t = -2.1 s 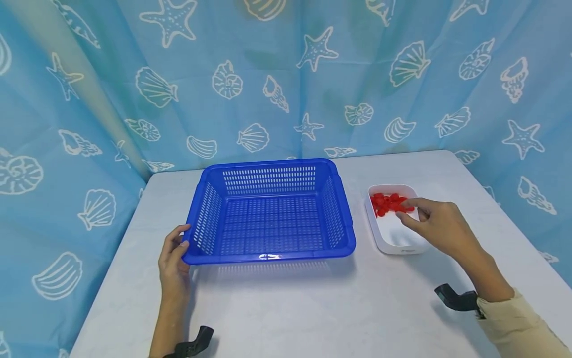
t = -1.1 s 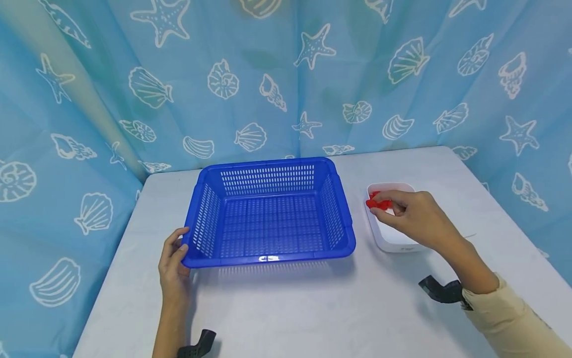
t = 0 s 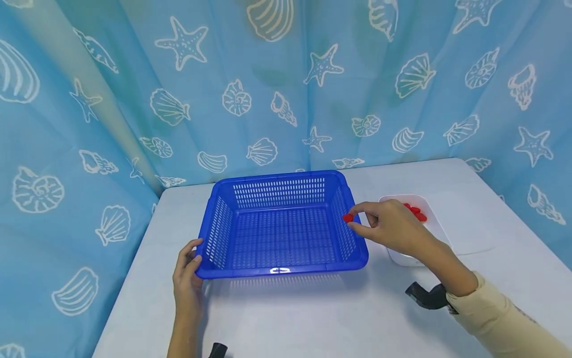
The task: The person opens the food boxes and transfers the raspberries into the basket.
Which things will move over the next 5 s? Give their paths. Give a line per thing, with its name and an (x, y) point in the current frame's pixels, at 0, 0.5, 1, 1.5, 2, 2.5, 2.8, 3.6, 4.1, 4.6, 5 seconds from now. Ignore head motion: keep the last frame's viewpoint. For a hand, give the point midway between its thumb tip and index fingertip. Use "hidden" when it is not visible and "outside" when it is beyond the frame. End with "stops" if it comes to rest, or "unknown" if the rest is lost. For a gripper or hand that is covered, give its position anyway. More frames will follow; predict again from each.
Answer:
red raspberry: (348, 218) (342, 220) (315, 209) stops
right hand: (353, 220) (345, 222) (351, 220) (381, 210) (402, 211) (409, 217) (412, 221) (412, 223) (414, 227) (414, 231) (412, 226)

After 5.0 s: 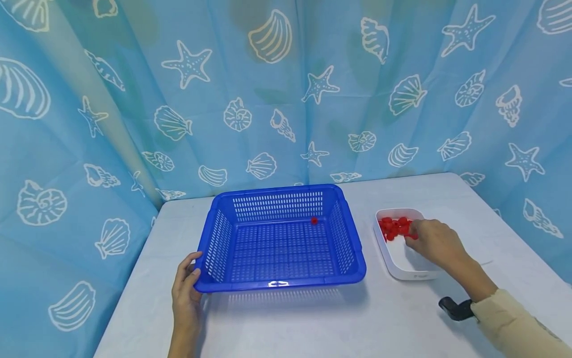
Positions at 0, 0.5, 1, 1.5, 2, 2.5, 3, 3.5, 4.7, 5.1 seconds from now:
red raspberry: (408, 234) (404, 228) (399, 223) (389, 219) (373, 218) (348, 227) (334, 275) stops
right hand: (409, 238) (403, 230) (400, 226) (393, 222) (378, 220) (355, 227) (366, 226) (397, 226) (407, 230) (406, 231)

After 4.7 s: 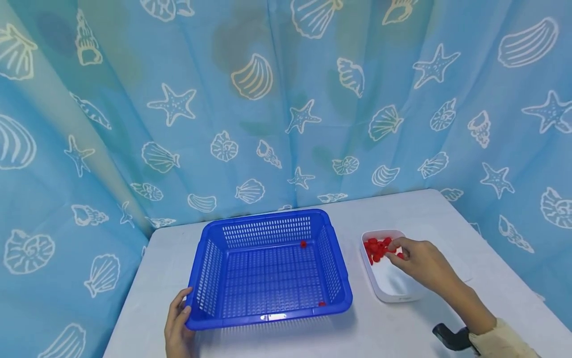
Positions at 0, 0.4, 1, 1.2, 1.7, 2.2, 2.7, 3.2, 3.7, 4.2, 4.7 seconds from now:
red raspberry: hidden hidden hidden hidden hidden hidden (374, 240) (361, 245) (350, 250) (334, 256) (326, 261)
right hand: (390, 251) (389, 251) (381, 247) (377, 245) (372, 244) (372, 243) (380, 246) (371, 252) (362, 254) (347, 260) (340, 262)

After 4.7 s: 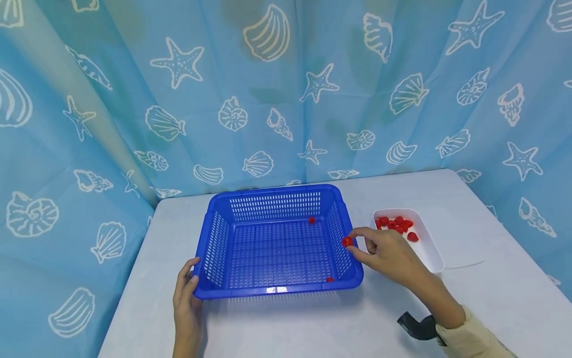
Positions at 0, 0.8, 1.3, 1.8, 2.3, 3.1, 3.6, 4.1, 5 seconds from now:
red raspberry: (348, 242) (339, 250) (335, 252) (331, 265) stops
right hand: (351, 242) (340, 246) (338, 247) (335, 246) (340, 239) (382, 215) (403, 214) (394, 224) (388, 234)

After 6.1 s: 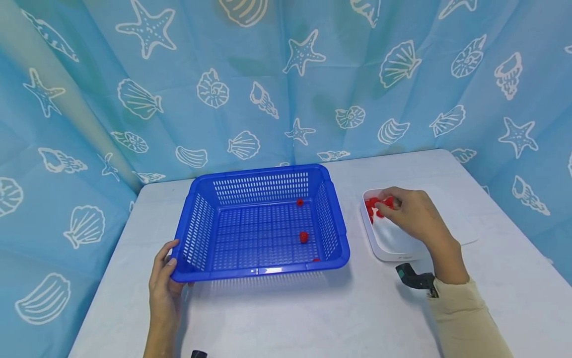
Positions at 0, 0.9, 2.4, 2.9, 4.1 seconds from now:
red raspberry: (374, 202) (355, 206) (292, 261) stops
right hand: (379, 202) (363, 208) (350, 209) (371, 199) (388, 203)

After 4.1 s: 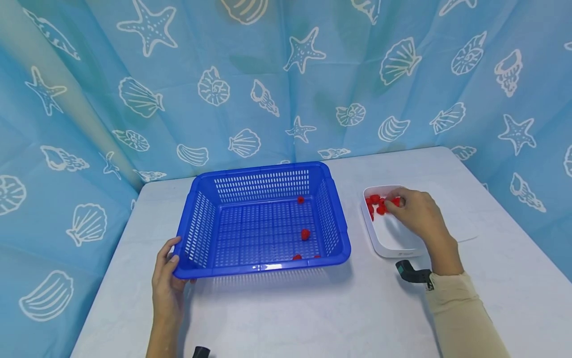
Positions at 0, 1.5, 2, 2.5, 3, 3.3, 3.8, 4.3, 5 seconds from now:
red raspberry: hidden hidden (382, 205) (377, 200) (373, 199) (367, 199) (357, 201) (347, 205) (224, 264)
right hand: (389, 200) (382, 210) (382, 209) (382, 200) (377, 199) (371, 199) (361, 203) (351, 207) (347, 209)

